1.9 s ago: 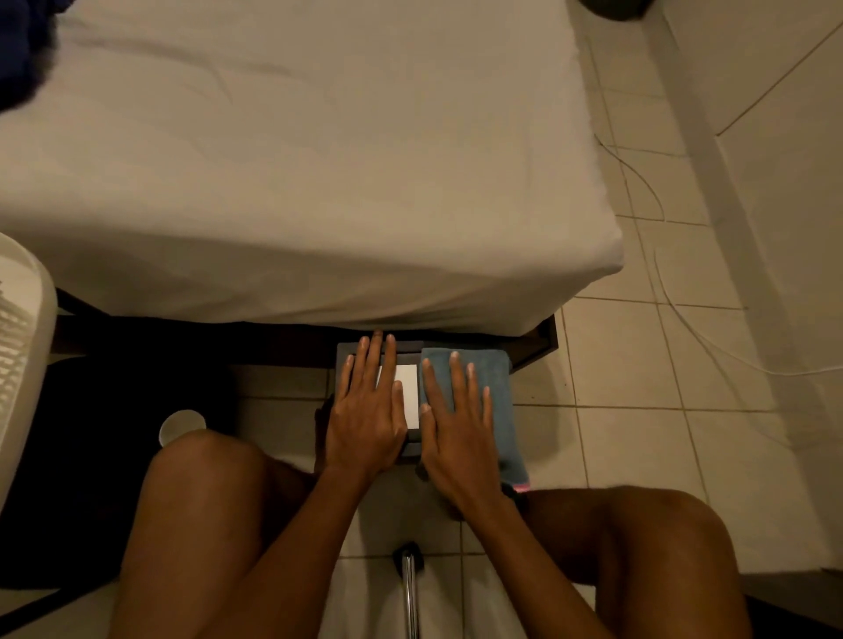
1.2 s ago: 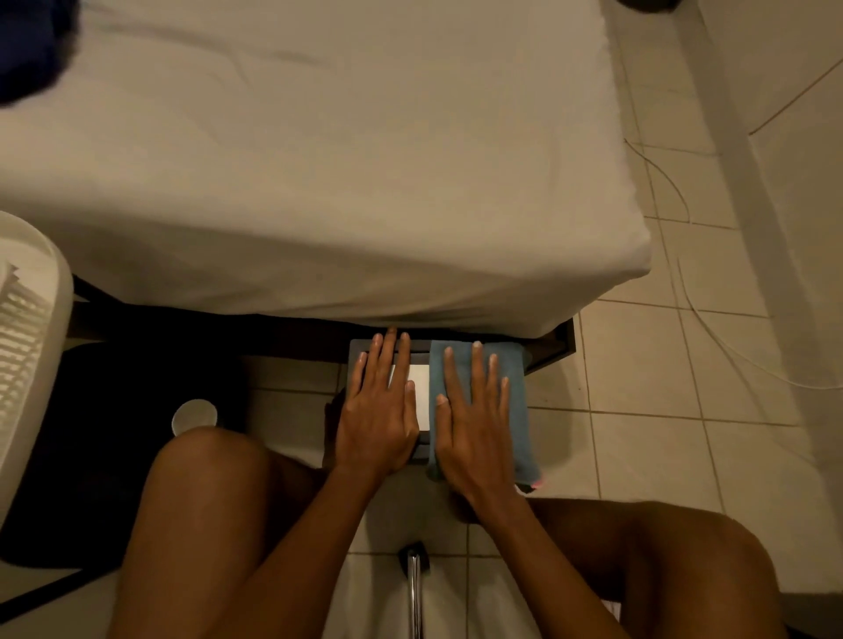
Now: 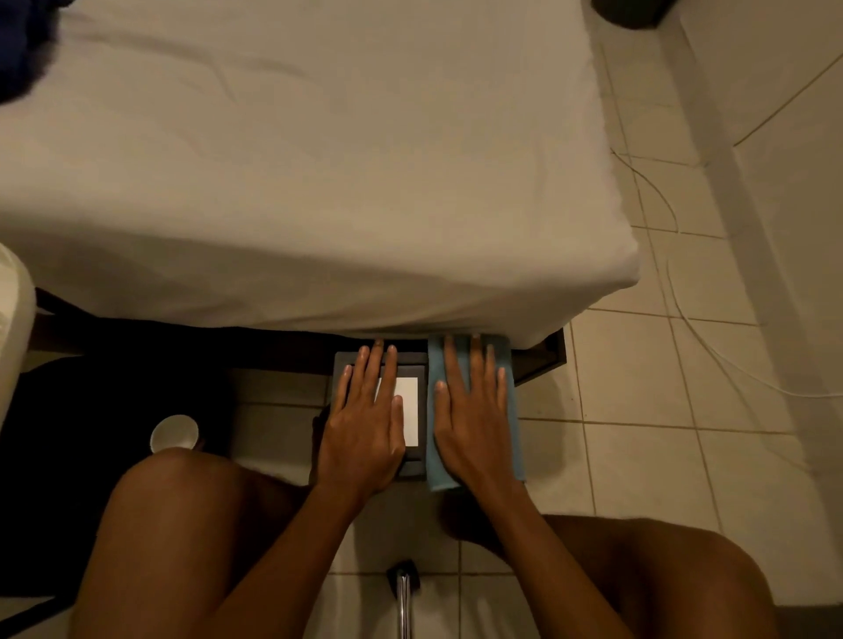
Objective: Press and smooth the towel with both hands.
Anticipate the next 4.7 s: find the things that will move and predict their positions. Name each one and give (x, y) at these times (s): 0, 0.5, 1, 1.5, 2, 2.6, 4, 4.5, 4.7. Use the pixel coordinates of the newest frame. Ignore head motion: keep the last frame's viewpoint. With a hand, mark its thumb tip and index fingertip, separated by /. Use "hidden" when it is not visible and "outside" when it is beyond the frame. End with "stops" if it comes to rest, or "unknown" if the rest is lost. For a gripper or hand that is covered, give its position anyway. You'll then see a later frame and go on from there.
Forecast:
blue folded towel: (474, 410) (473, 433) (476, 411) (478, 439) (480, 428) (478, 437) (477, 429) (476, 418) (474, 433)
right hand: (442, 384)/(457, 341) (437, 415)/(455, 369) (446, 386)/(461, 342) (442, 421)/(465, 378) (454, 409)/(474, 367) (453, 416)/(478, 373) (445, 410)/(469, 368) (443, 397)/(461, 353) (436, 418)/(458, 372)

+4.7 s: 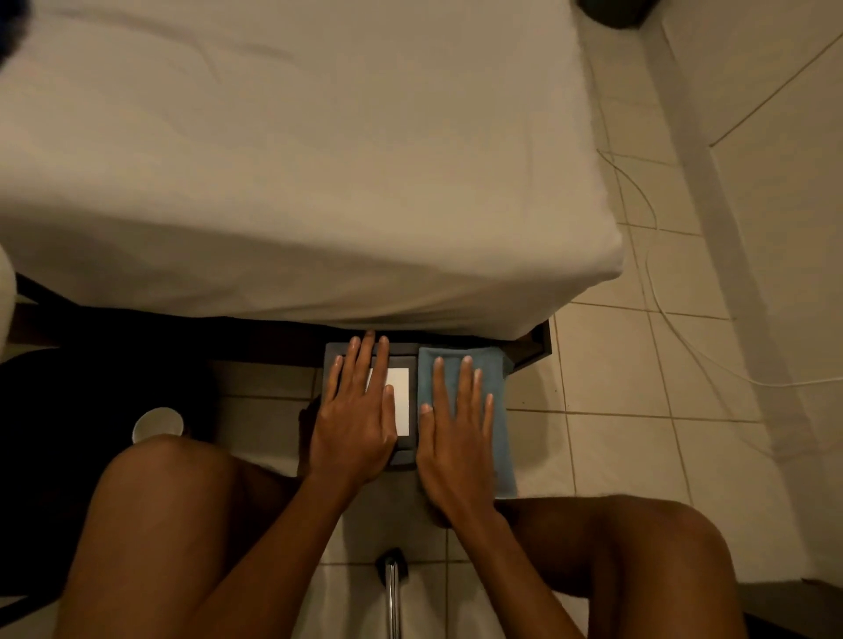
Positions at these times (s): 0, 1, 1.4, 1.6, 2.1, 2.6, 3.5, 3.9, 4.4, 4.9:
right hand: (427, 406)/(448, 362) (429, 396)/(447, 353) (430, 414)/(440, 369) (429, 388)/(436, 343) (418, 405)/(425, 359) (420, 395)/(425, 348) (419, 391)/(429, 346) (419, 387)/(427, 341) (416, 423)/(426, 377) (426, 392)/(434, 346)

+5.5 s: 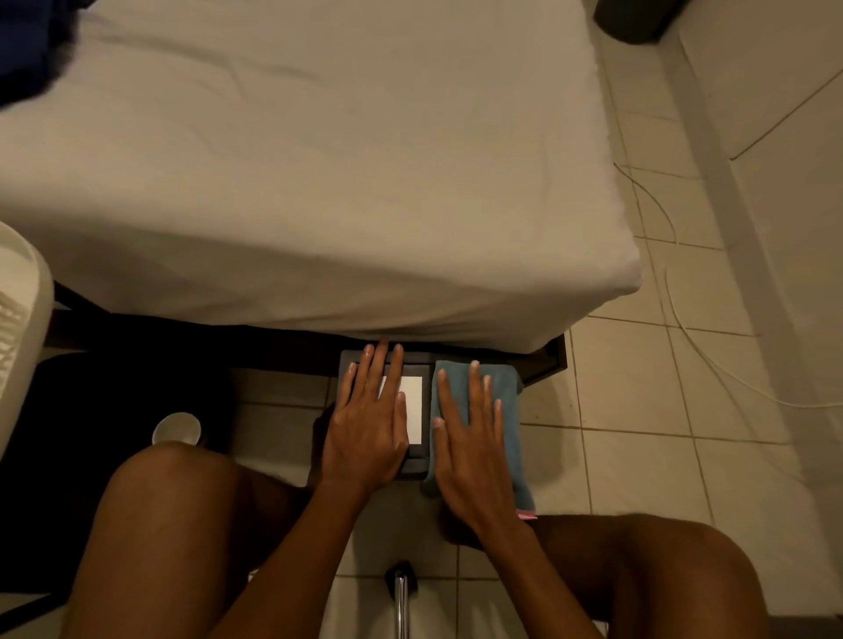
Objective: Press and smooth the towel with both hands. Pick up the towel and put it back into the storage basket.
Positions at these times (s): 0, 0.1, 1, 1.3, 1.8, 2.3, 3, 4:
blue folded towel: (477, 435) (477, 434) (484, 413) (485, 425) (485, 428) (473, 425) (469, 428) (476, 433)
left hand: (398, 395)/(393, 348) (398, 395)/(393, 348) (399, 396)/(392, 348) (401, 395)/(392, 348) (400, 396)/(393, 348) (399, 393)/(392, 350) (412, 386)/(400, 344) (440, 367)/(433, 361)
right hand: (439, 420)/(453, 374) (444, 421)/(457, 376) (455, 393)/(465, 349) (461, 407)/(477, 363) (453, 406)/(473, 364) (425, 399)/(443, 362) (519, 379)/(527, 342) (531, 386)/(529, 386)

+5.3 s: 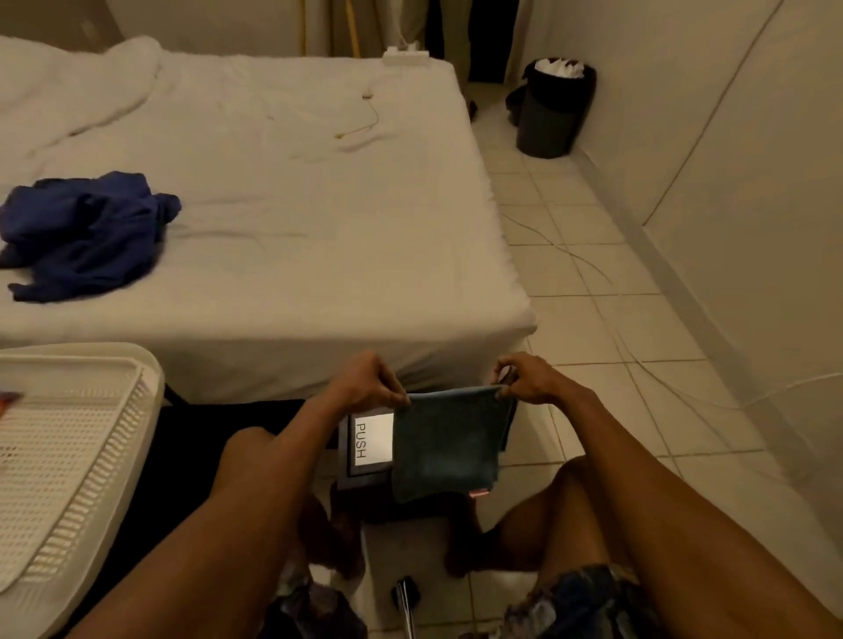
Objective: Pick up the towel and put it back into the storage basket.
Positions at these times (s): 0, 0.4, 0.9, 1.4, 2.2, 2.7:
blue folded towel: (448, 443) (453, 423) (369, 529) (54, 482) outside outside
left hand: (405, 405)/(403, 402) (378, 372)/(375, 364) (184, 283)/(174, 268) outside outside outside
right hand: (500, 399)/(496, 387) (527, 372)/(521, 355) (549, 323)/(533, 289) (269, 286)/(256, 267) outside (31, 421)/(39, 410)

